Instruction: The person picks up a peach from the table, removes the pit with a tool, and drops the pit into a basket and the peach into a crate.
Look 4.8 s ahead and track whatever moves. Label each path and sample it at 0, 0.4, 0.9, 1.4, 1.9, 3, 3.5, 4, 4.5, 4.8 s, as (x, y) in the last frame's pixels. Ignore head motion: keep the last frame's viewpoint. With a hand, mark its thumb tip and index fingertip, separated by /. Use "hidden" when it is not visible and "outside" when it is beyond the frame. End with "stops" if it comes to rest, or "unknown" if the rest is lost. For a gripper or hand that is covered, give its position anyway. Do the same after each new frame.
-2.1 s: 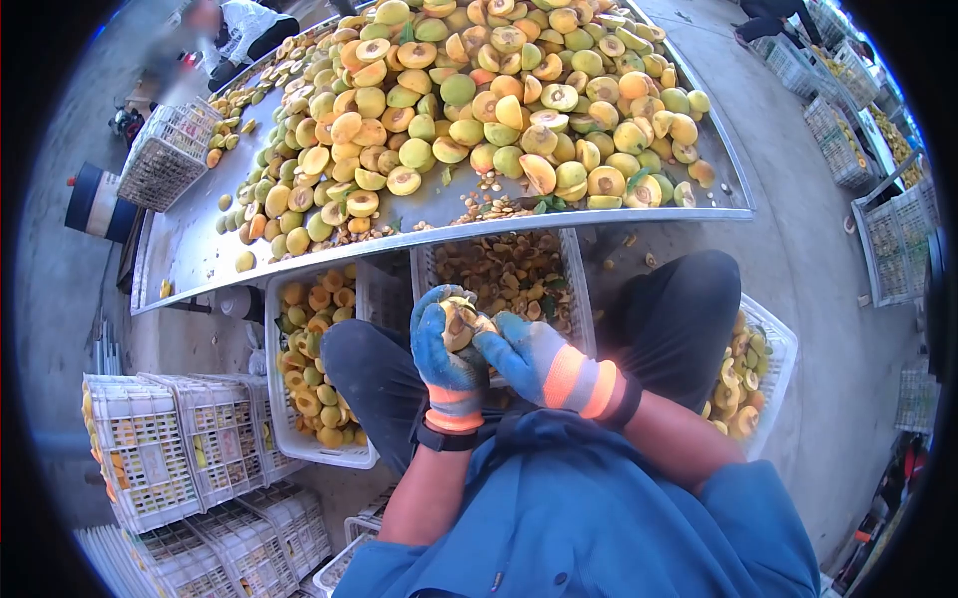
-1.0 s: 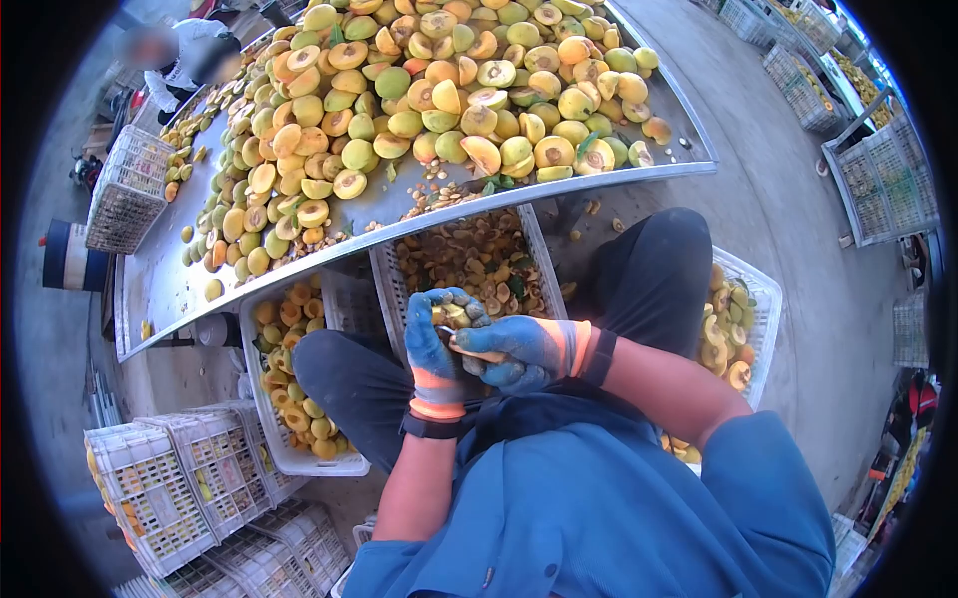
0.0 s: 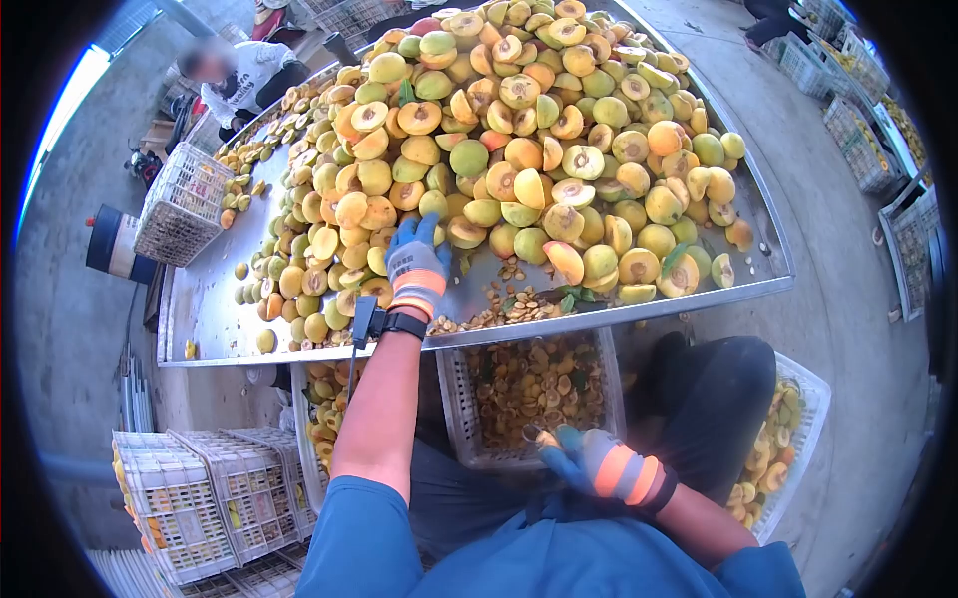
metal loop pitting tool: (543, 438) (516, 397) (522, 442) (530, 455) (529, 470) (529, 466) (534, 398) (512, 431) (513, 447) (518, 456)
yellow-green peach half: hidden (456, 362) (505, 442) (516, 458) (519, 456) hidden hidden hidden hidden hidden
yellow peach half: (419, 272) (419, 272) (419, 272) (419, 272) (419, 272) (419, 272) (435, 290) (489, 423) (498, 438) (505, 439)
left hand: (450, 244)/(427, 214) (429, 349)/(452, 328) (524, 439)/(509, 421) (503, 440)/(526, 431) (483, 430)/(519, 438) (402, 287)/(378, 277) (442, 288)/(427, 272) (501, 420)/(486, 397) (486, 436)/(494, 418) (459, 430)/(505, 419)
right hand: (554, 457)/(551, 440) (528, 438)/(519, 416) (534, 470)/(524, 453) (533, 484)/(521, 476) (528, 483)/(536, 496) (532, 478)/(545, 469) (537, 422)/(538, 421) (516, 460)/(511, 432) (518, 476)/(520, 458) (522, 480)/(513, 470)

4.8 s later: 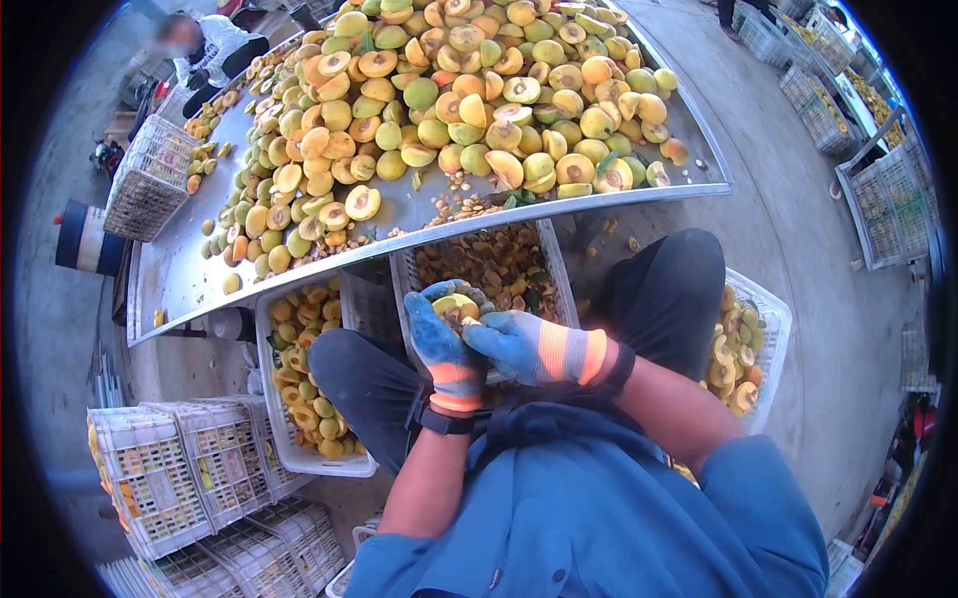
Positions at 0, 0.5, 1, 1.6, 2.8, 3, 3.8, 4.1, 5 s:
metal loop pitting tool: (469, 324) (490, 344) (488, 341) (476, 299) (467, 319) (469, 325) (461, 335) (475, 361) (430, 259)
yellow peach half: (455, 311) (476, 313) hidden hidden hidden hidden hidden hidden hidden
yellow peach half: (362, 202) (362, 202) (362, 202) (375, 190) (449, 307) (456, 310) (403, 312) (254, 335) hidden
yellow peach half: (334, 215) (334, 215) (334, 215) (334, 215) (334, 215) (334, 215) (334, 215) (334, 215) (385, 249)
left hand: (409, 296)/(453, 287) (437, 293)/(478, 297) (275, 325)/(264, 319) (387, 197)/(363, 185) (418, 291)/(450, 282) (409, 292)/(451, 288) (383, 289)/(402, 289) (273, 316)/(266, 314) (413, 247)/(367, 221)
right hand: (474, 346)/(465, 345) (489, 330)/(503, 363) (481, 349)/(502, 353) (482, 311)/(490, 313) (470, 343)/(464, 340) (471, 336)/(467, 349) (467, 337)/(478, 371) (475, 368)/(495, 368) (441, 286)/(445, 287)

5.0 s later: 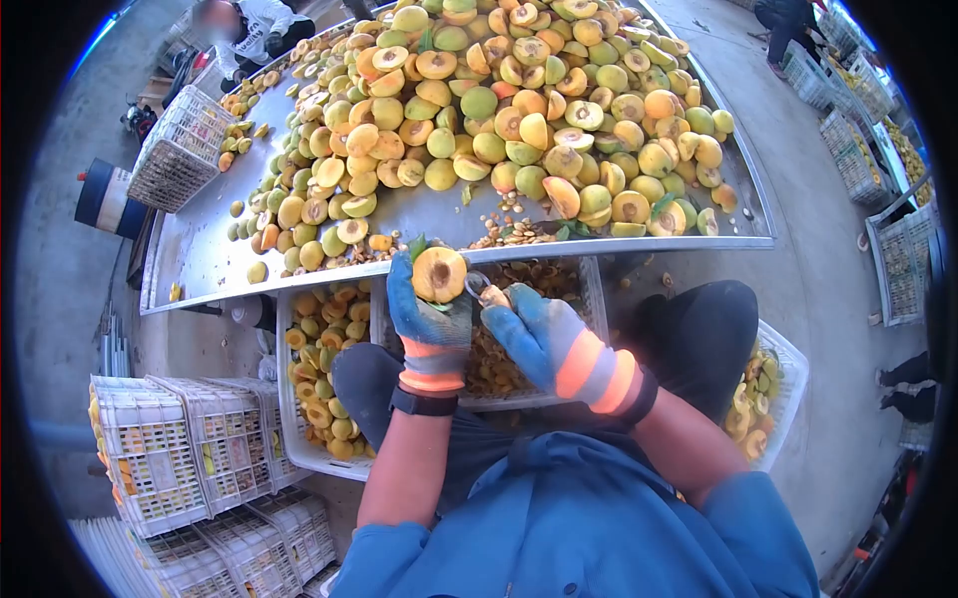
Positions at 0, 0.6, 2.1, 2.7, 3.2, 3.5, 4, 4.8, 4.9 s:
metal loop pitting tool: (489, 295) (517, 347) (536, 389) (535, 361) (592, 329) (596, 290) (533, 324) (524, 370) (523, 374)
yellow peach half: (439, 274) (503, 340) (523, 356) hidden hidden hidden hidden hidden hidden
large orange peach half: (560, 197) (560, 197) (560, 197) (560, 197) (565, 202) (511, 214) (501, 314) (505, 357) (508, 356)
left hand: (469, 276)/(423, 241) (499, 325)/(501, 312) (509, 325)/(522, 332) (338, 306)/(325, 294) (572, 213)/(570, 179) (514, 200)/(520, 196) (486, 312)/(500, 285) (480, 340)/(499, 330) (472, 337)/(497, 328)
right hand: (500, 325)/(501, 324) (520, 379)/(520, 367) (542, 379)/(552, 413) (536, 370)/(547, 367) (592, 351)/(587, 341) (595, 314)/(592, 318) (542, 357)/(533, 338) (527, 375)/(517, 399) (526, 379)/(519, 405)

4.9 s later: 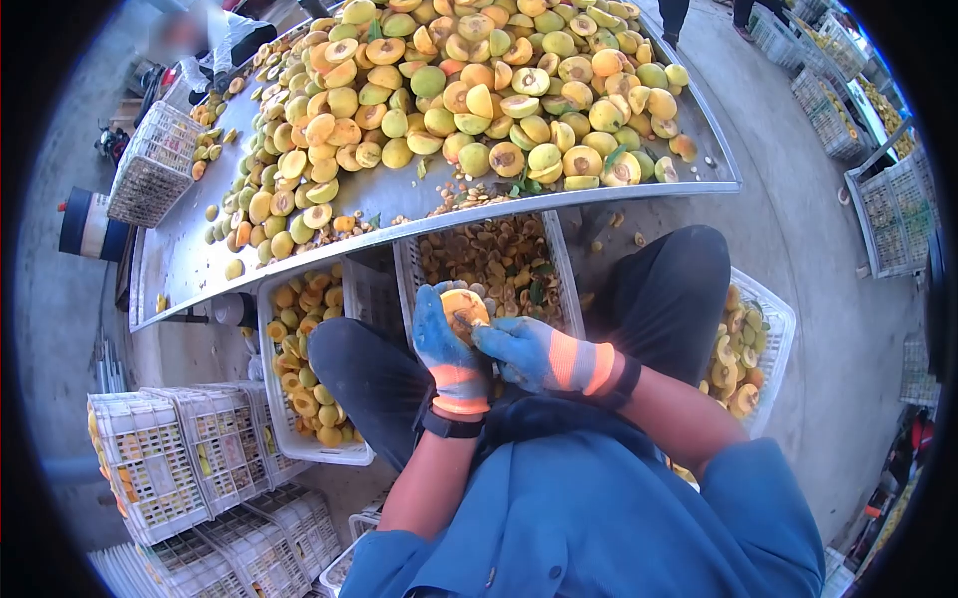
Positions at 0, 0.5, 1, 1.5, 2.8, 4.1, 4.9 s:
metal loop pitting tool: (476, 326) (485, 329) (484, 323) (510, 312) (469, 297) (469, 322) (494, 355)
large orange peach half: (464, 312) (479, 310) (336, 314) hidden hidden hidden hidden
yellow-green peach half: (474, 158) (474, 158) (474, 158) (474, 158) (445, 292) (449, 312) (474, 319)
left hand: (421, 293)/(449, 285) (439, 294)/(469, 285) (341, 304)/(314, 295) (462, 171)/(450, 137) (416, 288)/(443, 266) (425, 294)/(446, 284) (438, 299)/(481, 297)
right hand: (477, 330)/(477, 359) (488, 330)/(504, 361) (490, 332)/(506, 346) (509, 326)/(516, 325) (474, 322)/(458, 309) (467, 343)/(469, 349) (487, 339)/(502, 370)

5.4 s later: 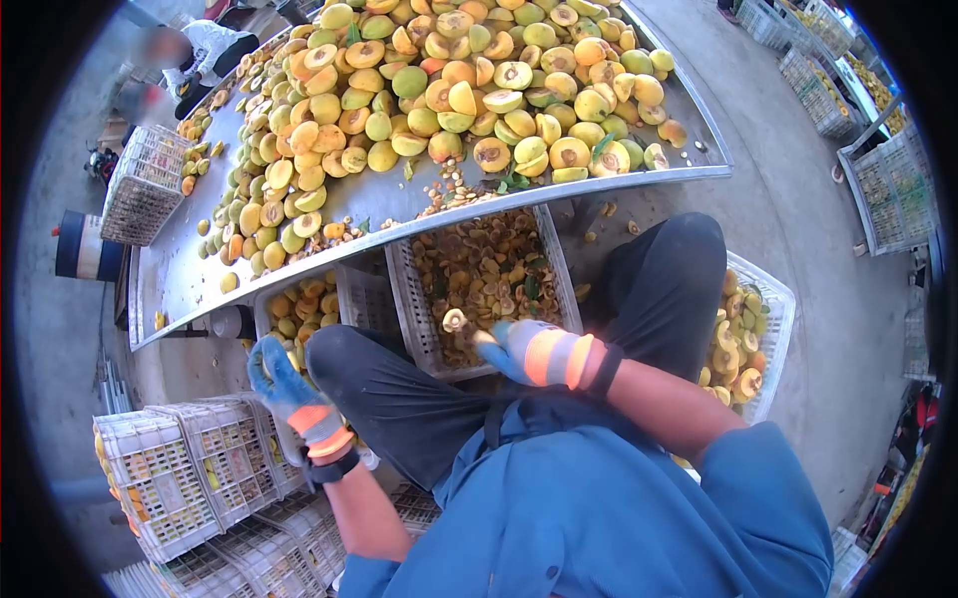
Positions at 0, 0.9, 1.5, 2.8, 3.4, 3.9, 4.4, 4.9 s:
metal loop pitting tool: (479, 336) (523, 225) (460, 285) (497, 340) (502, 324) (533, 248) (473, 279) (469, 306)
yellow peach half with dark pit: (491, 154) (449, 164) (440, 279) (450, 294) hidden hidden hidden hidden
yellow peach half: (530, 151) (530, 151) (530, 151) (530, 151) (530, 151) (464, 170) (444, 273) (442, 305)
left hand: (290, 339)/(275, 336) (454, 164)/(443, 154) (440, 272)/(433, 243) (426, 273)/(444, 268) (496, 170)/(483, 149) (461, 164)/(467, 152) (417, 266)/(445, 249) (419, 295)/(437, 270)
right hand: (481, 349)/(499, 351) (524, 249)/(522, 249) (474, 321)/(459, 293) (494, 324)/(509, 361) (504, 332)/(518, 338) (531, 269)/(524, 273) (479, 305)/(468, 292) (472, 327)/(465, 321)

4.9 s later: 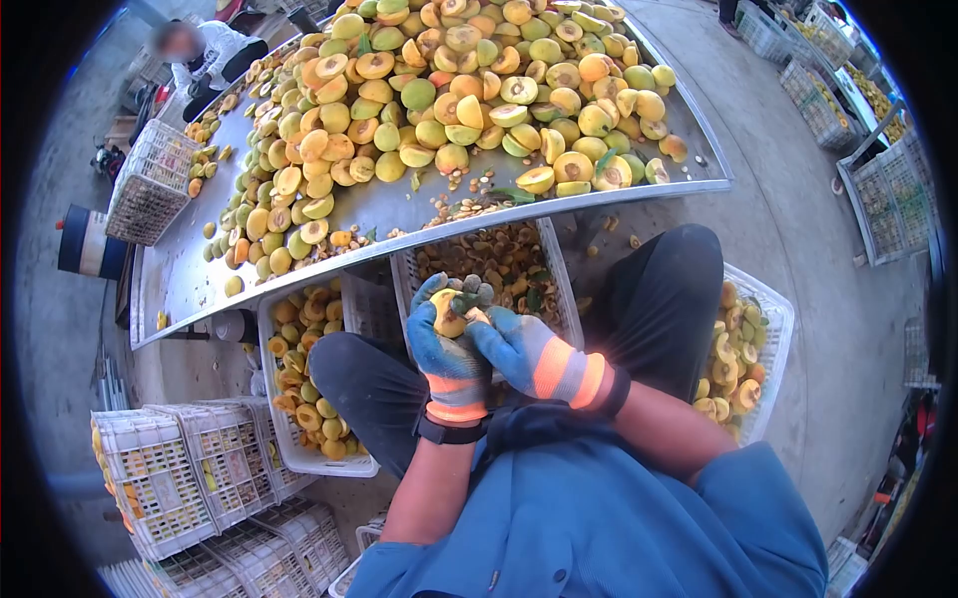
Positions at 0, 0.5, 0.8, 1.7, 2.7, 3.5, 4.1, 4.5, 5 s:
metal loop pitting tool: (474, 314) (478, 319) (475, 324) (506, 342) (499, 327) (554, 226) (492, 295) (486, 308) (486, 320)
yellow peach half: (448, 312) (454, 309) (451, 314) (487, 316) hidden hidden hidden hidden hidden
yellow peach half: (534, 179) (534, 179) (534, 179) (534, 179) (534, 179) (490, 196) (457, 288) (465, 308) (473, 309)
left hand: (426, 302)/(444, 278) (427, 300)/(451, 282) (421, 309)/(447, 289) (454, 288)/(490, 294) (285, 311)/(269, 304) (512, 187)/(499, 177) (443, 284)/(449, 262) (441, 297)/(453, 274) (447, 294)/(470, 286)
right hand: (477, 334)/(470, 329) (485, 352)/(472, 327) (483, 355)/(469, 332) (502, 329)/(520, 362) (498, 336)/(509, 342) (555, 241)/(544, 255) (495, 311)/(496, 317) (493, 329)/(490, 331) (488, 341)/(487, 341)

